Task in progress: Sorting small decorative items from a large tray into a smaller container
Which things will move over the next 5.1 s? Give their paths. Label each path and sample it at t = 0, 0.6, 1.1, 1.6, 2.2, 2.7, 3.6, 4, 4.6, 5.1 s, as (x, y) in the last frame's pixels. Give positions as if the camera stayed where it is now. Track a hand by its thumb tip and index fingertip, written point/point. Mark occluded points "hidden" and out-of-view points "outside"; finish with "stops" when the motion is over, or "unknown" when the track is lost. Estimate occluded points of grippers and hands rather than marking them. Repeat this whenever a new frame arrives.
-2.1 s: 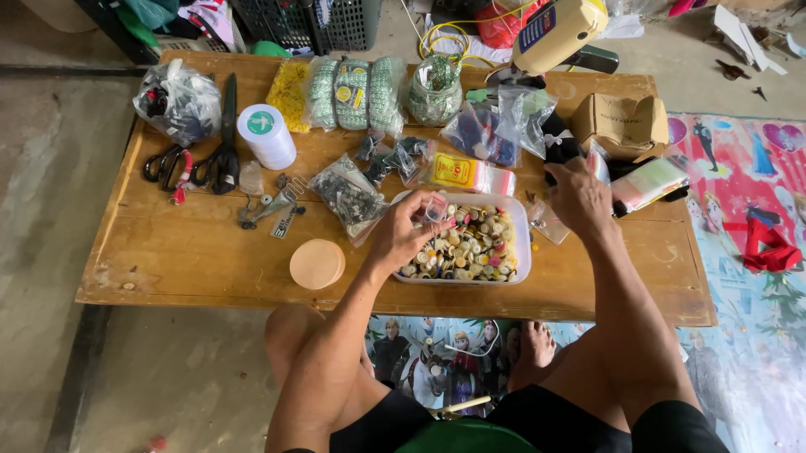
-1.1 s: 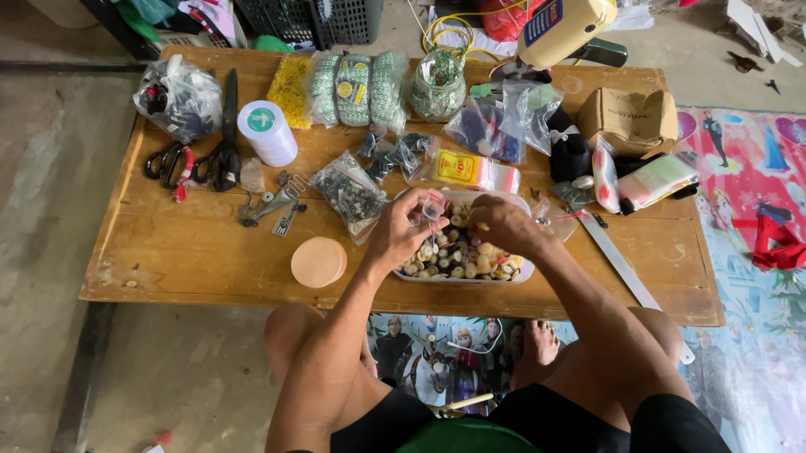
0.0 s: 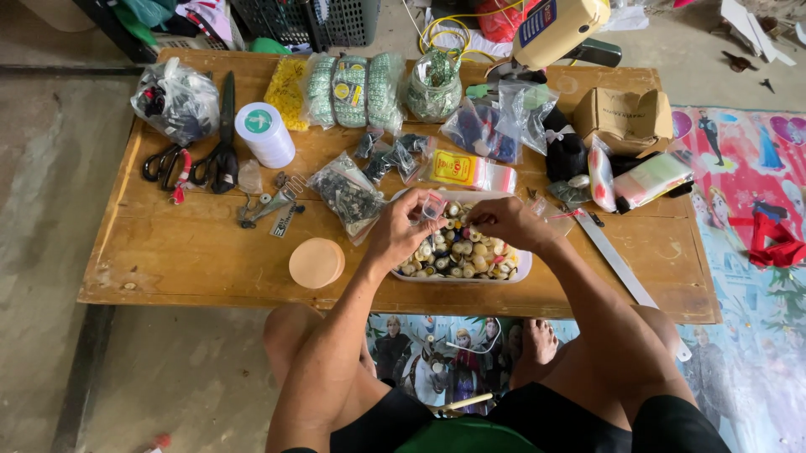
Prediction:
small clear zip bag with dark buttons: (431, 210) (452, 228) (423, 207) (424, 209) (450, 224) (413, 204) (416, 201) (418, 207) (451, 220) (450, 222)
left hand: (446, 223)/(439, 201) (468, 241)/(460, 221) (436, 210)/(430, 198) (439, 216)/(430, 200) (468, 238)/(458, 217) (427, 198)/(421, 189) (433, 207)/(422, 192) (434, 210)/(423, 195) (471, 236)/(457, 213) (474, 234)/(457, 210)
right hand: (476, 230)/(468, 219) (463, 223)/(460, 212) (452, 243)/(448, 237) (430, 271)/(426, 264) (460, 217)/(457, 201) (463, 218)/(461, 213) (471, 228)/(469, 226) (457, 235)/(459, 235) (465, 213)/(470, 200) (465, 217)/(463, 211)

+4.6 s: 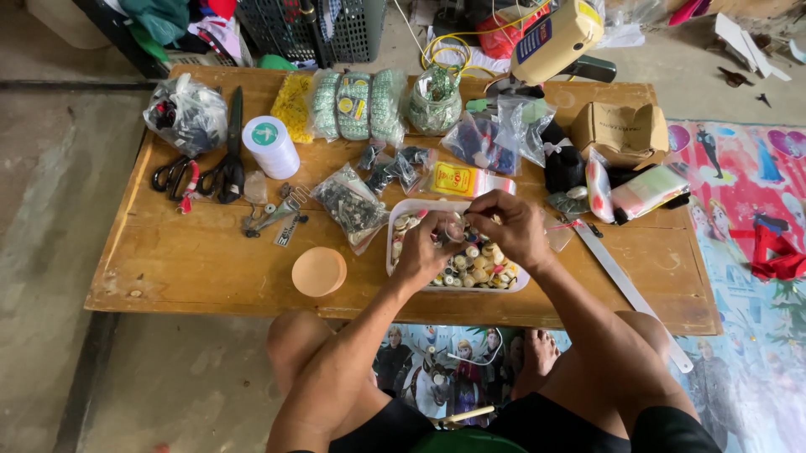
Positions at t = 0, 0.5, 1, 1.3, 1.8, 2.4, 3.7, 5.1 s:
small clear zip bag with dark buttons: (451, 230) (450, 233) (450, 234) (456, 232) (452, 243) (460, 251) (388, 156) (388, 156)
left hand: (471, 246)/(457, 223) (473, 244)/(457, 221) (449, 221)/(449, 223) (455, 225)/(454, 224) (451, 233)/(448, 233) (421, 217)/(422, 219) stops
right hand: (465, 223)/(469, 210) (465, 227)/(462, 222) (460, 231)/(462, 208) (462, 225)/(466, 208) (457, 232)/(457, 230) (465, 250)/(465, 252) (471, 244)/(470, 242) (460, 254)/(454, 243)

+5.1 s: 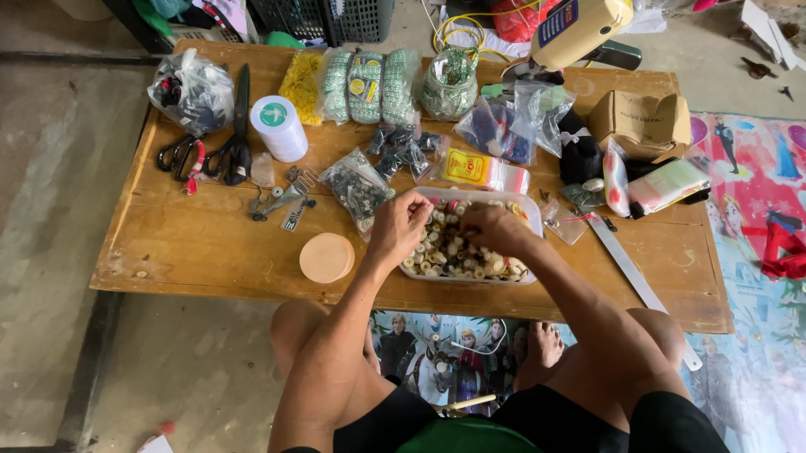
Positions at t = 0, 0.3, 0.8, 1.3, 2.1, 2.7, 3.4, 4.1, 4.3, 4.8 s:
small clear zip bag with red seal: (565, 223) (565, 223) (565, 223) (565, 223) (556, 218) (552, 216) (573, 219) (478, 224) (455, 227) (469, 237)
left hand: (429, 208)/(430, 210) (434, 208)/(436, 211) (429, 208)/(432, 211) (365, 171)/(376, 180) (407, 207)/(403, 207) (409, 208)/(404, 209) (431, 213)/(428, 215) (469, 219)/(470, 220) (475, 222)/(464, 233) (474, 244)/(455, 247)
right hand: (470, 244)/(464, 233) (481, 225)/(480, 222) (480, 219)/(476, 217) (485, 213)/(485, 212) (517, 200)/(513, 193) (564, 230)/(571, 228) (595, 212)/(589, 203) (499, 220)/(498, 215) (501, 208)/(502, 200) (473, 229)/(471, 231)

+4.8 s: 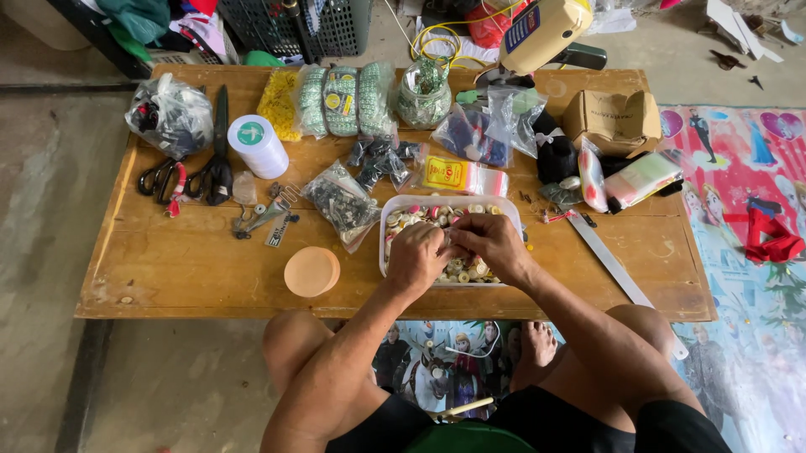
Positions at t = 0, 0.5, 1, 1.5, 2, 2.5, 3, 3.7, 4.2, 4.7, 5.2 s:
small clear zip bag with red seal: (450, 242) (448, 234) (448, 244) (420, 219) (399, 220) (405, 221) (406, 222) (403, 223) (411, 226) (418, 233) (437, 242)
left hand: (456, 249)/(437, 252) (465, 251)/(447, 225) (472, 266)/(458, 222) (443, 237)/(432, 207) (421, 234)/(407, 205) (427, 237)/(413, 207) (428, 239)/(415, 209) (426, 237)/(413, 208) (432, 245)/(421, 214) (439, 253)/(431, 223) (457, 260)/(448, 228)
right hand: (450, 234)/(449, 236) (453, 235)/(461, 227) (445, 248)/(436, 239) (457, 233)/(456, 224) (477, 243)/(472, 244) (457, 243)/(454, 245) (460, 238)/(455, 238) (455, 236)/(455, 238) (472, 231)/(474, 234) (472, 231)/(464, 230) (453, 238)/(451, 232)

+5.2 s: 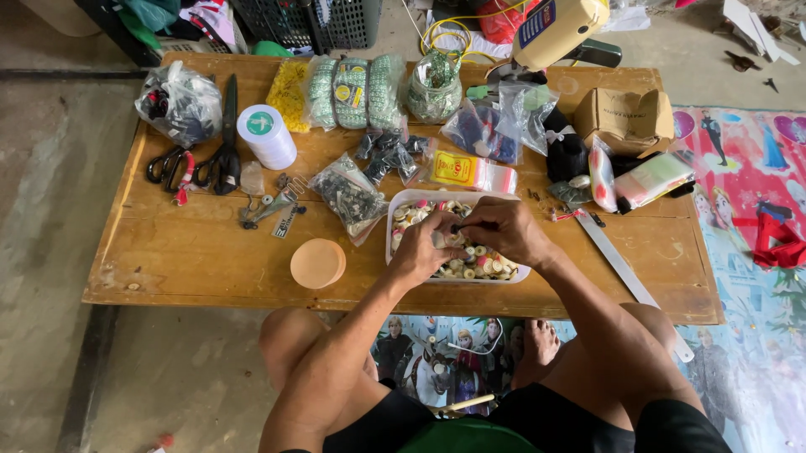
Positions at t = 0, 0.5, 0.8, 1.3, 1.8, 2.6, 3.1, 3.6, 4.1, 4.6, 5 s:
small clear zip bag with red seal: (446, 237) (414, 212) (410, 212) (412, 215) (440, 232) (411, 210) stops
left hand: (466, 256)/(458, 224) (438, 226)/(423, 198) (434, 228)/(420, 199) (439, 234)/(424, 203) (461, 249)/(455, 222) (436, 224)/(422, 196) stops
right hand: (463, 233)/(460, 228) (447, 239)/(446, 232) (439, 255)/(439, 238) (451, 228)/(448, 224) (467, 223)/(469, 211) (441, 235)/(437, 226) (473, 227)/(468, 222) (452, 273)/(440, 276) (470, 223)/(461, 218) (442, 245)/(442, 240) (443, 245)/(441, 238)

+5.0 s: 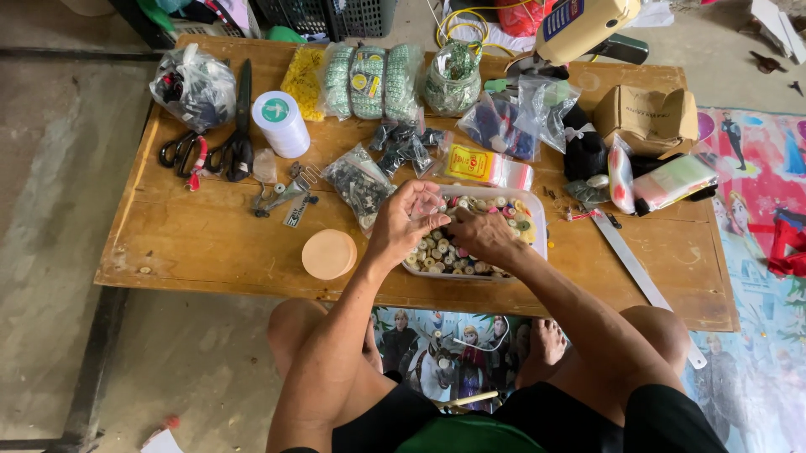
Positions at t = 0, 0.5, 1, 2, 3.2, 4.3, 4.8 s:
small clear zip bag with red seal: (427, 205) (432, 208) (454, 224) (431, 209) (460, 234) (435, 207) (435, 207)
left hand: (449, 221)/(438, 192) (456, 228)/(445, 198) (479, 247)/(473, 217) (457, 225)/(444, 195) (477, 249)/(475, 212) (457, 224)/(448, 204) (457, 225)/(449, 204)
right hand: (454, 239)/(453, 232) (476, 224)/(470, 220) (477, 216)/(467, 203) (492, 237)/(489, 233) (465, 235)/(460, 223) (463, 234)/(459, 230) (482, 221)/(478, 219)

